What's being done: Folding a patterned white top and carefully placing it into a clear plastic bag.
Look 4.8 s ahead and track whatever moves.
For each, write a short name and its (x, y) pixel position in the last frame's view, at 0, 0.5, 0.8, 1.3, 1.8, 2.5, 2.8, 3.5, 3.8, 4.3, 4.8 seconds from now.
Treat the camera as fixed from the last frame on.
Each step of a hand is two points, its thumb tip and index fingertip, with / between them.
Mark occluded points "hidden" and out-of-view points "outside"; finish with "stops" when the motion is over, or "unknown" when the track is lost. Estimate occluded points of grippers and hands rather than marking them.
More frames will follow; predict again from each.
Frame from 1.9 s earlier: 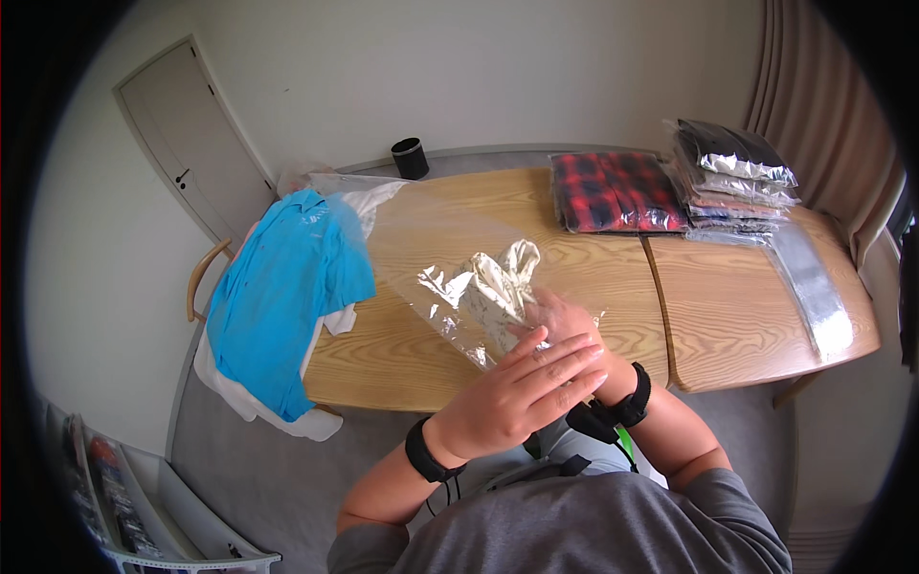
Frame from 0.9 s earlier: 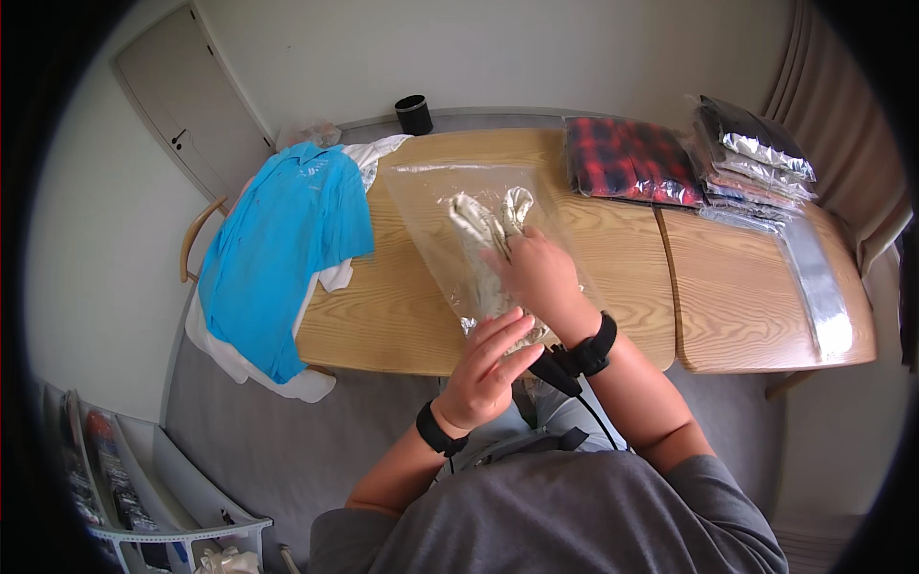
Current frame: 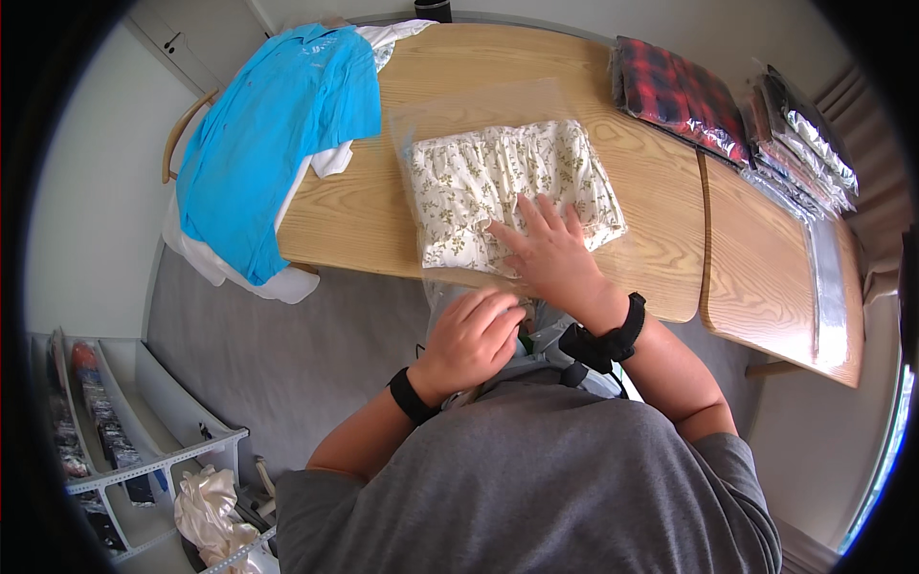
white floral patterned top: (510, 194) (480, 156) (471, 166) (475, 147) (462, 148) (458, 157) (470, 147) (498, 160) (498, 160) (498, 160) (526, 168)
clear plastic bag: (505, 201) (487, 184) (480, 208) (488, 188) (475, 188) (467, 193) (476, 185) (488, 205) (494, 200) (535, 206) (535, 192)
left hand: (510, 334)/(520, 309) (519, 317)/(512, 270) (516, 355)/(511, 311) (523, 344)/(536, 304) (512, 338)/(531, 303) (494, 341)/(511, 312) (497, 338)/(517, 306) (393, 285)/(398, 301) (408, 242)/(400, 230) (424, 257)/(451, 211) (440, 250)/(457, 238)
right hand: (511, 262)/(490, 220) (486, 213)/(463, 182) (480, 216)/(459, 191) (493, 141)/(494, 119) (491, 155)/(518, 126) (396, 216)/(388, 175) (410, 227)/(391, 191) (608, 197)/(609, 203) (601, 215)/(605, 210) (636, 252)/(625, 196) (641, 239)/(619, 227)

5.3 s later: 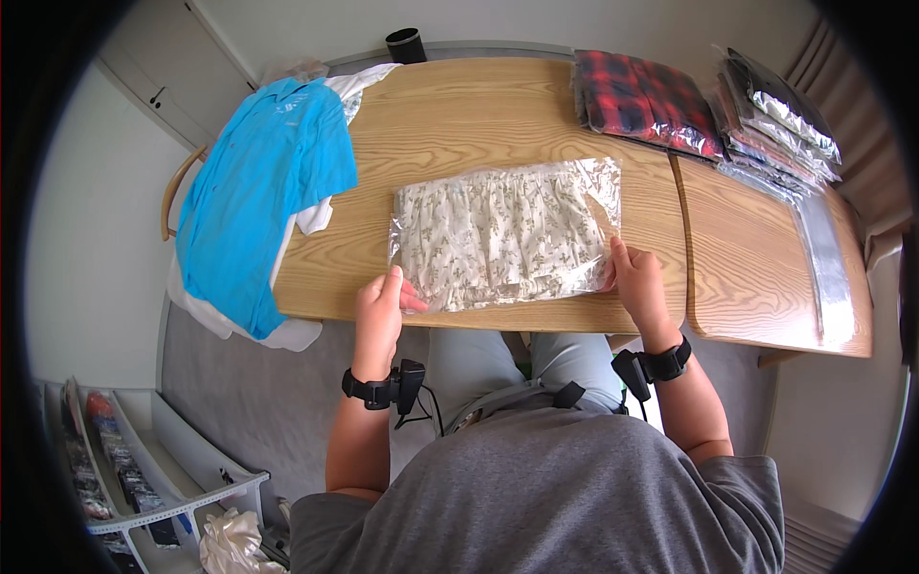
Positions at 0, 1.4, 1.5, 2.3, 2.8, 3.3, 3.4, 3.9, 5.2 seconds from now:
white floral patterned top: (503, 237) (486, 235) (488, 236) (488, 233) (484, 245) (489, 235) (488, 240) (481, 240) (488, 230)
clear plastic bag: (505, 237) (485, 235) (488, 236) (488, 232) (484, 244) (488, 234) (487, 239) (481, 239) (491, 229)
left hand: (394, 264)/(412, 290) (478, 273)/(480, 221) (478, 273)/(480, 221) unknown
right hand: (612, 236)/(603, 276) (502, 270)/(489, 231) (502, 269)/(490, 231) (502, 264)/(490, 230) (504, 275)/(502, 230) (510, 258)/(507, 215) (508, 258)/(506, 215) (507, 263)/(509, 218) (499, 243)/(500, 211)

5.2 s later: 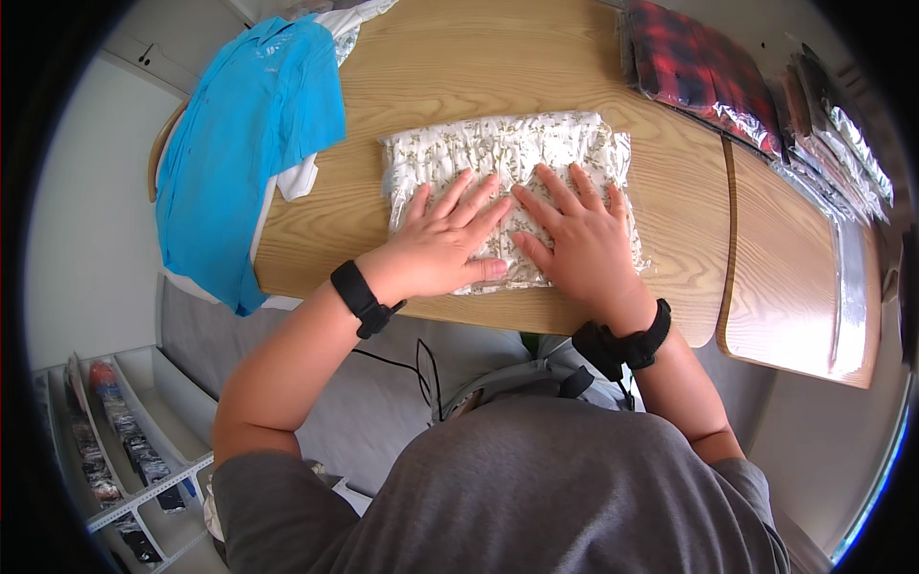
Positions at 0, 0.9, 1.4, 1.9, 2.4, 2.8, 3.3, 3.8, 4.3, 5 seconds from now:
white floral patterned top: (505, 201) (508, 190) (494, 215) (520, 156) (544, 224) (541, 221) (541, 221) (541, 221) (541, 221) (550, 207)
clear plastic bag: (508, 201) (512, 190) (500, 211) (520, 156) (544, 224) (541, 221) (541, 221) (541, 221) (541, 221) (550, 207)
left hand: (502, 268)/(503, 200) (431, 282)/(435, 234) (329, 310)/(359, 219) (291, 215)/(313, 191) (451, 223)/(434, 174) unknown
right hand: (521, 234)/(525, 191) (623, 291)/(633, 233) (611, 238)/(618, 204) (718, 201)/(699, 175) (633, 239)/(645, 182) (571, 288)/(550, 222) unknown

